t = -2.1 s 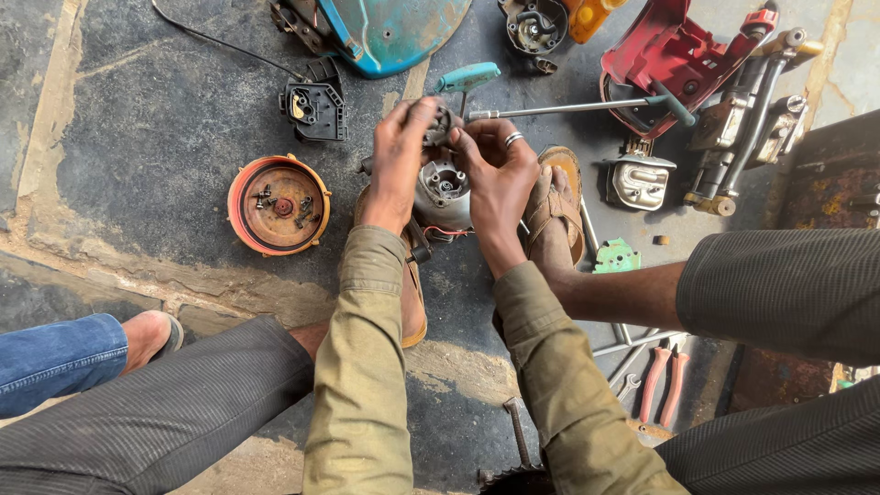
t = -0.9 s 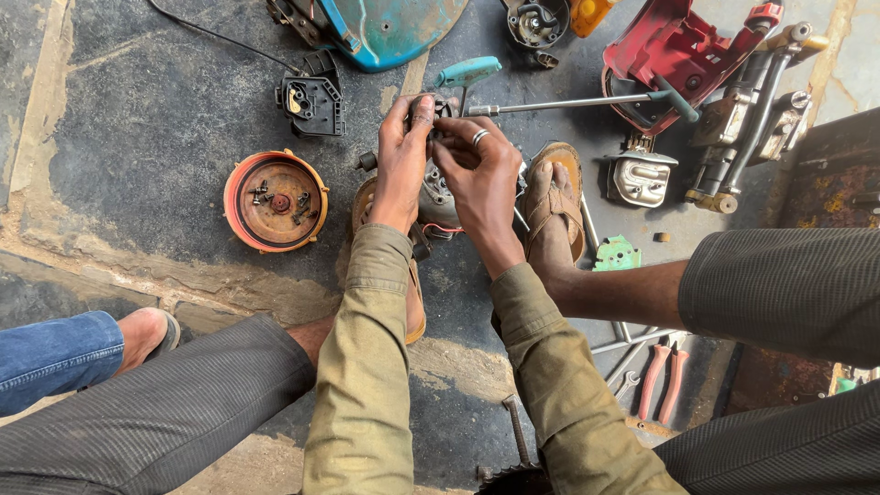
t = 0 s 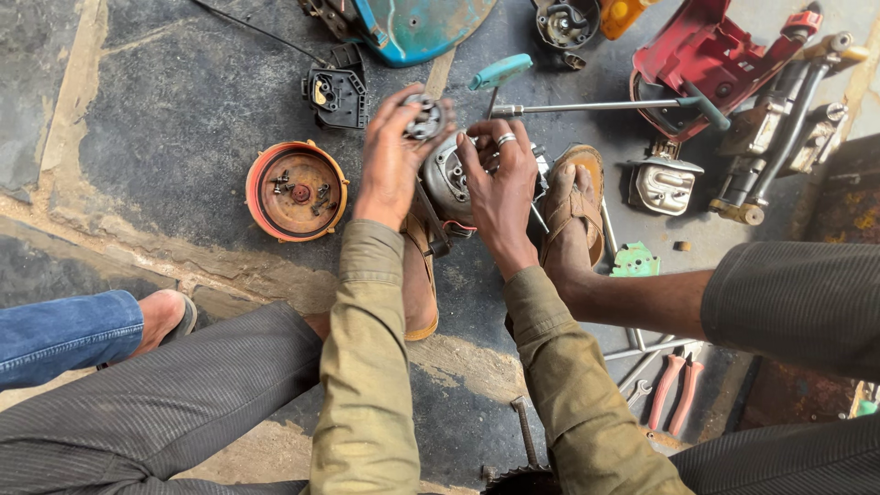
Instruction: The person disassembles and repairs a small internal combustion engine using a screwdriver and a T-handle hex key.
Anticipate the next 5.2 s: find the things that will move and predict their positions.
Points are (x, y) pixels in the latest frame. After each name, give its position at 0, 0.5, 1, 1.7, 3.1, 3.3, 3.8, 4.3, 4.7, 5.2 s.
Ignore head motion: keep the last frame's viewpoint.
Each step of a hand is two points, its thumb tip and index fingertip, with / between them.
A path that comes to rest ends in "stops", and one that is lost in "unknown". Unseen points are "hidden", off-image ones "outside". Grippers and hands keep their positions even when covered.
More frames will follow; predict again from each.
black round clutch part: (424, 118) (356, 149) (314, 168) (321, 174) stops
teal T-handle hex key: (499, 74) (499, 74) (499, 74) (494, 83) (516, 148) (516, 148) (529, 143) (535, 121) (525, 75) (569, 142)
small silver engine block: (457, 182) (464, 172) (467, 166) (463, 184) (470, 187) (470, 187) (476, 175) stops
left hand: (413, 104)/(426, 85) (300, 156)/(306, 152) (327, 162)/(312, 155) (393, 112)/(396, 107) (419, 143)/(417, 158) (421, 151)/(415, 156) (451, 208)/(413, 204) (450, 220)/(421, 211) (456, 225)/(420, 208) (464, 233)/(423, 194)
right hand: (459, 138)/(473, 137) (455, 155)/(468, 157) (457, 150)/(466, 154) (468, 100)/(474, 105) (581, 90)/(560, 80) (549, 138)/(532, 131) (540, 127)/(538, 127) (548, 113)/(535, 103) (542, 88)/(530, 86) (591, 142)/(588, 150)

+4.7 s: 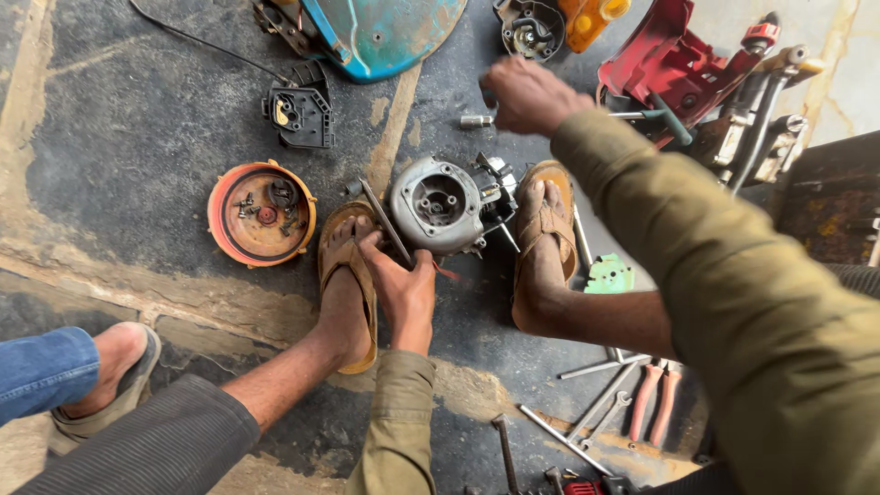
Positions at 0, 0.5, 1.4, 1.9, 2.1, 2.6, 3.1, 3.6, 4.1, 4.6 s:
teal T-handle hex key: (490, 94) (529, 172) (633, 243) (581, 226) (559, 205) (462, 145) (475, 137) (466, 143) (462, 144) (444, 154)
small silver engine block: (441, 203) (439, 198) (445, 210) (433, 211) (427, 217) (412, 212) (403, 210) stops
left hand: (422, 248)/(385, 231) (431, 256)/(389, 215) (443, 222)/(416, 159) (450, 240)/(440, 183) (466, 246)/(442, 194) (463, 245)/(442, 202) (461, 241)/(436, 201) stops
right hand: (507, 106)/(496, 103) (552, 169)/(551, 177) (649, 262)/(638, 217) (580, 240)/(577, 209) (548, 211)/(548, 184) (454, 141)/(454, 122) (472, 126)/(470, 119) (462, 132)/(462, 126) (459, 132)/(459, 126) (443, 142)/(443, 130)

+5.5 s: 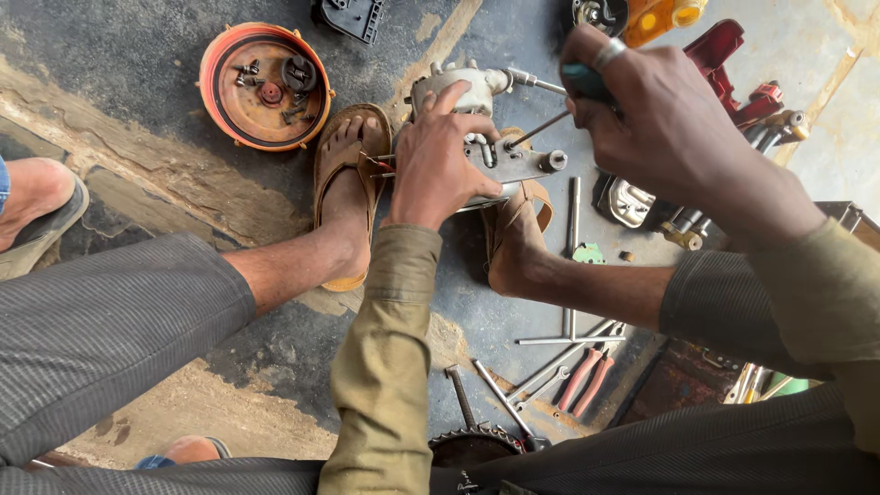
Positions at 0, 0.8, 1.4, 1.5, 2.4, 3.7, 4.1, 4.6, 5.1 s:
teal T-handle hex key: (584, 83) (561, 102) (534, 98) (534, 95) hidden (404, 175) (423, 190) (451, 184) (450, 199)
small silver engine block: (476, 132) (469, 151) (435, 110) (435, 110) (435, 110) (430, 139) (403, 169) (413, 199) (459, 123)
left hand: (497, 195)/(493, 142) (485, 123)/(469, 105) (361, 73)/(384, 119) (370, 51)/(378, 88) (341, 107)/(336, 112) (403, 209)/(408, 194) (437, 195)/(437, 179) (430, 183)/(433, 172) (436, 190)/(424, 184)
right hand: (590, 100)/(573, 72) (548, 87)/(558, 92) (527, 83)/(539, 82) (524, 92)/(535, 88) (419, 254)/(417, 241) (466, 244)/(405, 242) (450, 222)/(442, 157) (479, 179)/(411, 167) (427, 215)/(480, 167)

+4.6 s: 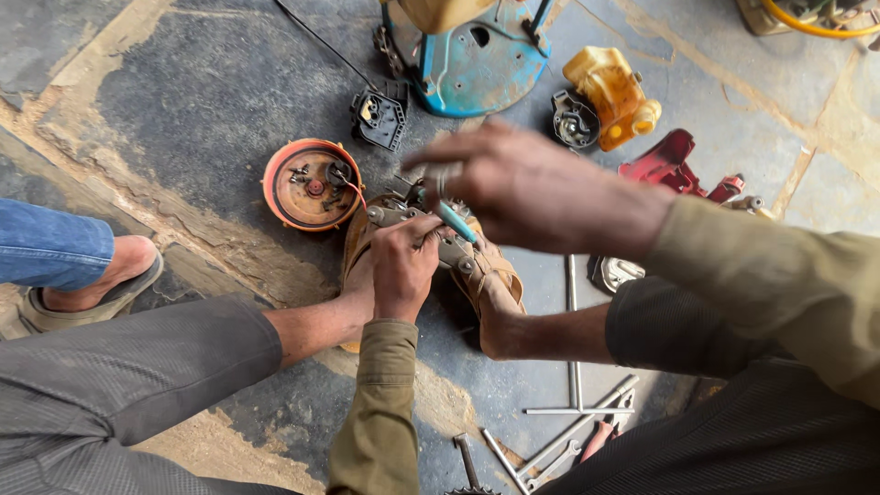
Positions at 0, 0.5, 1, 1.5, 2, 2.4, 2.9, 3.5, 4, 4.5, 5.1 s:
teal T-handle hex key: (454, 223) (454, 233) (448, 236) (443, 239) (437, 243) (437, 234) (438, 224) hidden hidden hidden (405, 221)
small silver engine block: (429, 228) (452, 184) (479, 172) (481, 172) (420, 213) (414, 201) (401, 216) (409, 215) (454, 188) (498, 163) (482, 158)
left hand: (443, 227)/(445, 220) (446, 231)/(438, 227) (427, 233)/(423, 244) (448, 227)/(438, 215) (440, 229)/(435, 234) (431, 227)/(429, 228) (433, 234)/(427, 240) (445, 249)/(438, 253) (443, 229)/(432, 229) (446, 246)/(424, 222) (455, 230)/(434, 228)
right hand: (465, 212)/(428, 205) (437, 237)/(470, 210) (445, 250)/(426, 227) (442, 245)/(451, 228) (454, 231)/(452, 193) (447, 221)/(466, 172) (453, 233)/(442, 216) (460, 239)/(482, 226) (446, 233)/(460, 206) (445, 247)/(454, 239) (462, 233)/(461, 214)

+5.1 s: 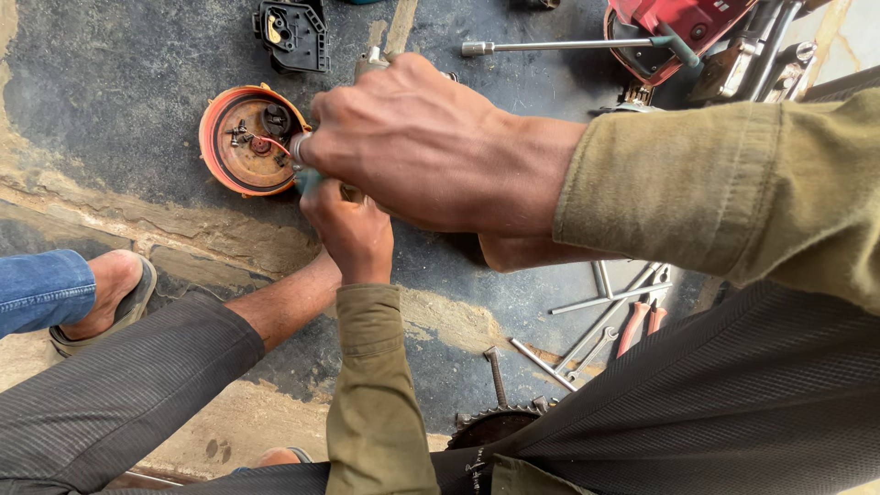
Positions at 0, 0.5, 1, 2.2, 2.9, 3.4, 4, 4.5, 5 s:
teal T-handle hex key: (305, 179) (331, 173) (310, 172) (324, 121) (432, 175) (463, 191) (449, 186) (471, 149) (451, 136)
small silver engine block: (374, 69) hidden hidden (398, 168) (389, 125) (384, 116) stops
left hand: (383, 166)/(357, 171) (387, 169)/(369, 166) (395, 179)/(379, 181) (398, 166)/(387, 160) (391, 154)/(380, 155) (361, 146)/(357, 140) (363, 140)/(362, 128) (419, 138)/(411, 115) (427, 126)/(425, 111)
right hand: (358, 177)/(352, 154) (333, 202)/(271, 110) (349, 170)/(343, 152) (361, 122)/(380, 108) (422, 101)/(408, 90) (468, 160)/(470, 155) (454, 152)/(450, 141) (456, 136)/(452, 125) (434, 122)/(436, 109)

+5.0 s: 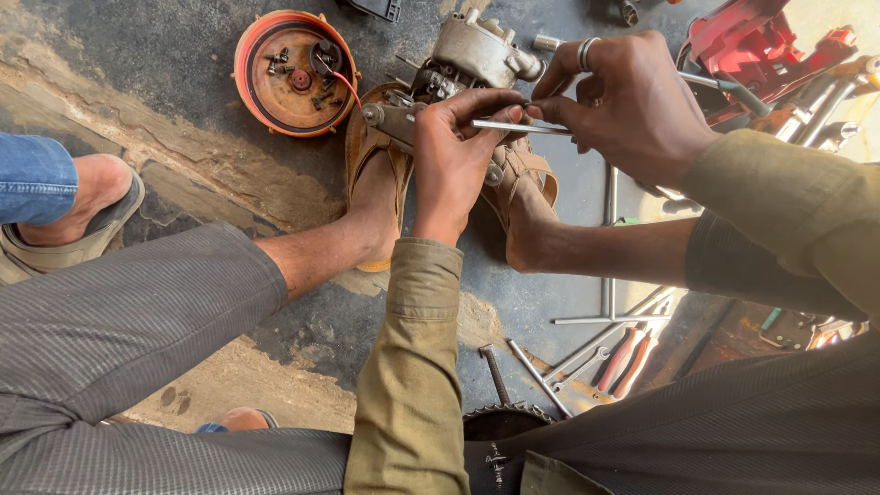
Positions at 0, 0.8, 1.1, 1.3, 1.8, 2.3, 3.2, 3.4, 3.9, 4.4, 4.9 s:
teal T-handle hex key: (550, 129) (537, 123) (619, 118) (601, 140) (554, 49) (457, 33) (396, 71) hidden hidden hidden hidden
small silver engine block: (461, 80) (461, 80) (461, 80) (461, 80) (461, 80) (461, 80) (435, 106) (433, 104) (442, 102) (453, 87) (447, 63)
left hand: (520, 112)/(521, 96) (510, 117)/(522, 97) (503, 113)/(505, 103) (441, 101)/(441, 88) (348, 73)/(347, 58) (340, 53)/(345, 40) (372, 48)/(367, 43) (379, 51)/(369, 43) (381, 44)/(375, 39) (395, 42)/(384, 33) (383, 47)/(374, 39)
right hand: (539, 109)/(541, 97) (517, 98)/(532, 110) (575, 36)/(570, 70) (562, 139)/(565, 103) (537, 79)/(533, 25) (437, 57)/(449, 40) (406, 91)/(401, 45) (400, 91)/(371, 61) (414, 66)/(384, 59) (430, 62)/(389, 56) (461, 200)/(427, 202)

